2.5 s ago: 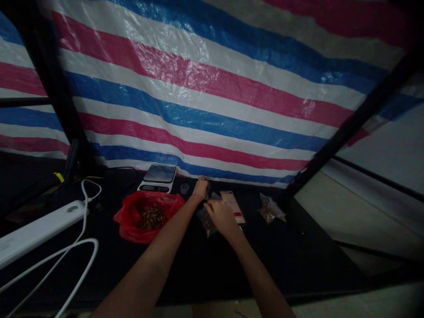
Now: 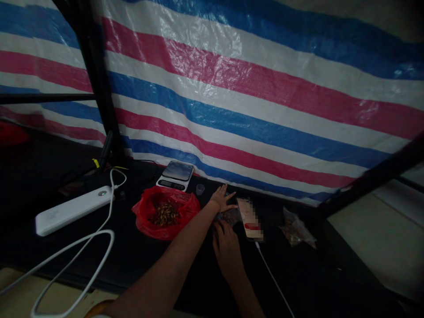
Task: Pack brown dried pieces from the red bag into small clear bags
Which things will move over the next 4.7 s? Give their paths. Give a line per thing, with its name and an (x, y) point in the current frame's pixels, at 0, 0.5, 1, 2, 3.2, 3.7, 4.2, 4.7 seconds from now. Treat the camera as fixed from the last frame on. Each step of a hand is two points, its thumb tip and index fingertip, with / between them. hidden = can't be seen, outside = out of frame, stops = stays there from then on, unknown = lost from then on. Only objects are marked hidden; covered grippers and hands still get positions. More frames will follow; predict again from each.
small clear zip bag: (230, 216) (230, 216) (230, 216) (185, 183) (175, 192) (182, 188) (176, 181) (180, 189)
left hand: (238, 207)/(235, 192) (234, 195)/(232, 187) (232, 195)/(228, 183) (193, 193)/(190, 196) (178, 190)/(177, 195) (176, 193)/(175, 195) (170, 180)/(169, 186) (173, 192)/(173, 199)
right hand: (218, 236)/(213, 222) (218, 235)/(212, 222) (218, 234)/(213, 223) (215, 189)/(222, 186) (177, 186)/(180, 185) (177, 189)/(179, 185) (179, 185)/(179, 187) (176, 190)/(176, 194)

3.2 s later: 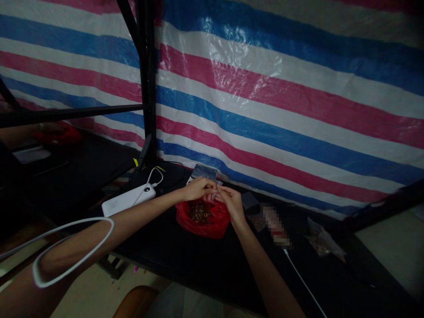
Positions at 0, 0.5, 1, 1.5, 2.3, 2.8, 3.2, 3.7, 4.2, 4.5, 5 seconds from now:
small clear zip bag: (213, 193) (218, 190) (214, 184) (217, 191) (217, 196) (207, 189) (205, 204) (203, 203) (206, 203) (207, 201) (211, 194)
left hand: (219, 191)/(216, 196) (216, 195)/(214, 196) (213, 183)/(210, 187) (215, 193)/(214, 199) (216, 193)/(213, 198) (204, 180)/(204, 181) (206, 200)/(206, 194) (204, 197)/(206, 194) (203, 202)/(204, 199) (201, 203)/(200, 202) (204, 197)/(202, 197)
right hand: (219, 188)/(218, 187) (216, 191)/(216, 187) (220, 187)/(216, 189) (216, 191)/(213, 195) (216, 190)/(216, 191) (210, 196)/(209, 190) (213, 201)/(211, 191) (214, 200)/(211, 198) (214, 200)/(212, 199) stops

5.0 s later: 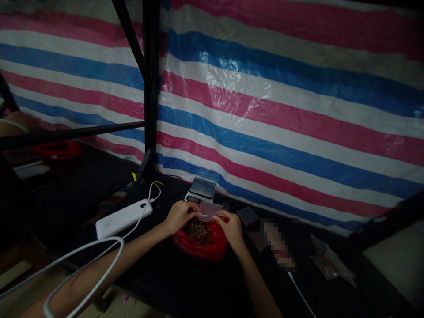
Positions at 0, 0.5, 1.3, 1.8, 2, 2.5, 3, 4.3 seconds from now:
small clear zip bag: (209, 210) (220, 207) (250, 226) (237, 233) (238, 232) (241, 236) (238, 236) (241, 234)
left hand: (201, 213)/(200, 214) (215, 206)/(213, 210) (242, 222)/(241, 222) (233, 220)/(233, 224) (234, 224)/(235, 225) (238, 227)/(241, 229) (238, 232)/(238, 235) (233, 225)/(237, 227)
right hand: (214, 216)/(213, 215) (224, 217)/(222, 215) (256, 228)/(253, 225) (248, 231)/(244, 227) (247, 232)/(243, 226) (246, 231)/(244, 231) (245, 234)/(242, 234) (248, 232)/(245, 238)

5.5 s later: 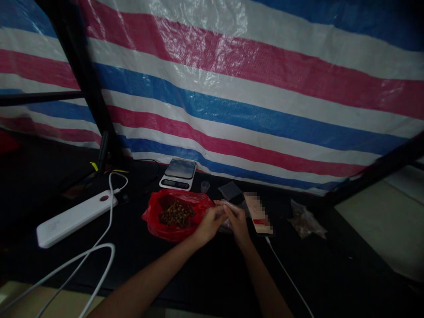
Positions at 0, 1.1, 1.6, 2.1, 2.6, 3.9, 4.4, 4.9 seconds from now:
small clear zip bag: (224, 214) (221, 214) (221, 215) (221, 215) (226, 211) (232, 208) (227, 188) (225, 190)
left hand: (231, 214)/(234, 211) (225, 214)/(229, 217) (225, 214)/(228, 218) (227, 214)/(229, 217) (223, 203)/(230, 210) (229, 219)/(228, 202) (218, 208)/(222, 200) (219, 213)/(223, 210)
right hand: (223, 206)/(217, 202) (223, 206)/(217, 202) (222, 206)/(217, 201) (223, 204)/(218, 199) (240, 199)/(236, 196) (236, 191)/(234, 188) (233, 178)/(234, 178) (230, 178)/(229, 179)

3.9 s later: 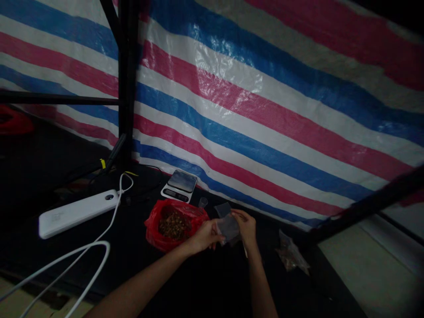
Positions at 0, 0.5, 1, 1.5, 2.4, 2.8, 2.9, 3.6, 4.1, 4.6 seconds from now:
small clear zip bag: (228, 228) (223, 208) (221, 209) stops
small clear zip bag: (234, 234) (234, 234) (234, 234) (234, 234) (234, 234) (232, 236) (233, 238) (233, 258) (230, 263) (218, 257)
left hand: (224, 238)/(224, 221) (215, 226)/(220, 218) (215, 231)/(219, 228) (223, 249)/(223, 247) (225, 253)/(226, 253) (222, 254)/(225, 254) (224, 255)/(226, 254) (222, 278)/(228, 271) (220, 272)/(222, 274) (220, 279)/(218, 278)
right hand: (233, 211)/(231, 209) (230, 199)/(230, 199) (227, 198)/(225, 199) (220, 196)/(219, 199) (231, 210)/(231, 211) (235, 230)/(234, 227) (235, 233)/(236, 232) (234, 267)/(233, 254) (233, 283)/(233, 279) (221, 288)/(221, 275)

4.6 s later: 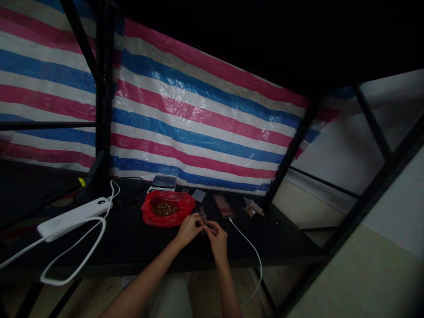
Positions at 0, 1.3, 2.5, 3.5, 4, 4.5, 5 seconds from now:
small clear zip bag: (203, 217) (208, 222) (176, 186) (168, 186) (165, 188) (166, 187) (169, 184)
left hand: (206, 227)/(205, 228) (204, 224)/(203, 228) (166, 185)/(168, 187) (169, 189)/(169, 187) (165, 190)/(167, 192) (165, 189)/(164, 191) (168, 184)/(168, 186)
right hand: (206, 227)/(206, 223) (213, 227)/(213, 230) (183, 190)/(183, 190) (178, 186)/(175, 186) (177, 187)/(175, 186) (176, 188)/(175, 188) (176, 190)/(176, 187)

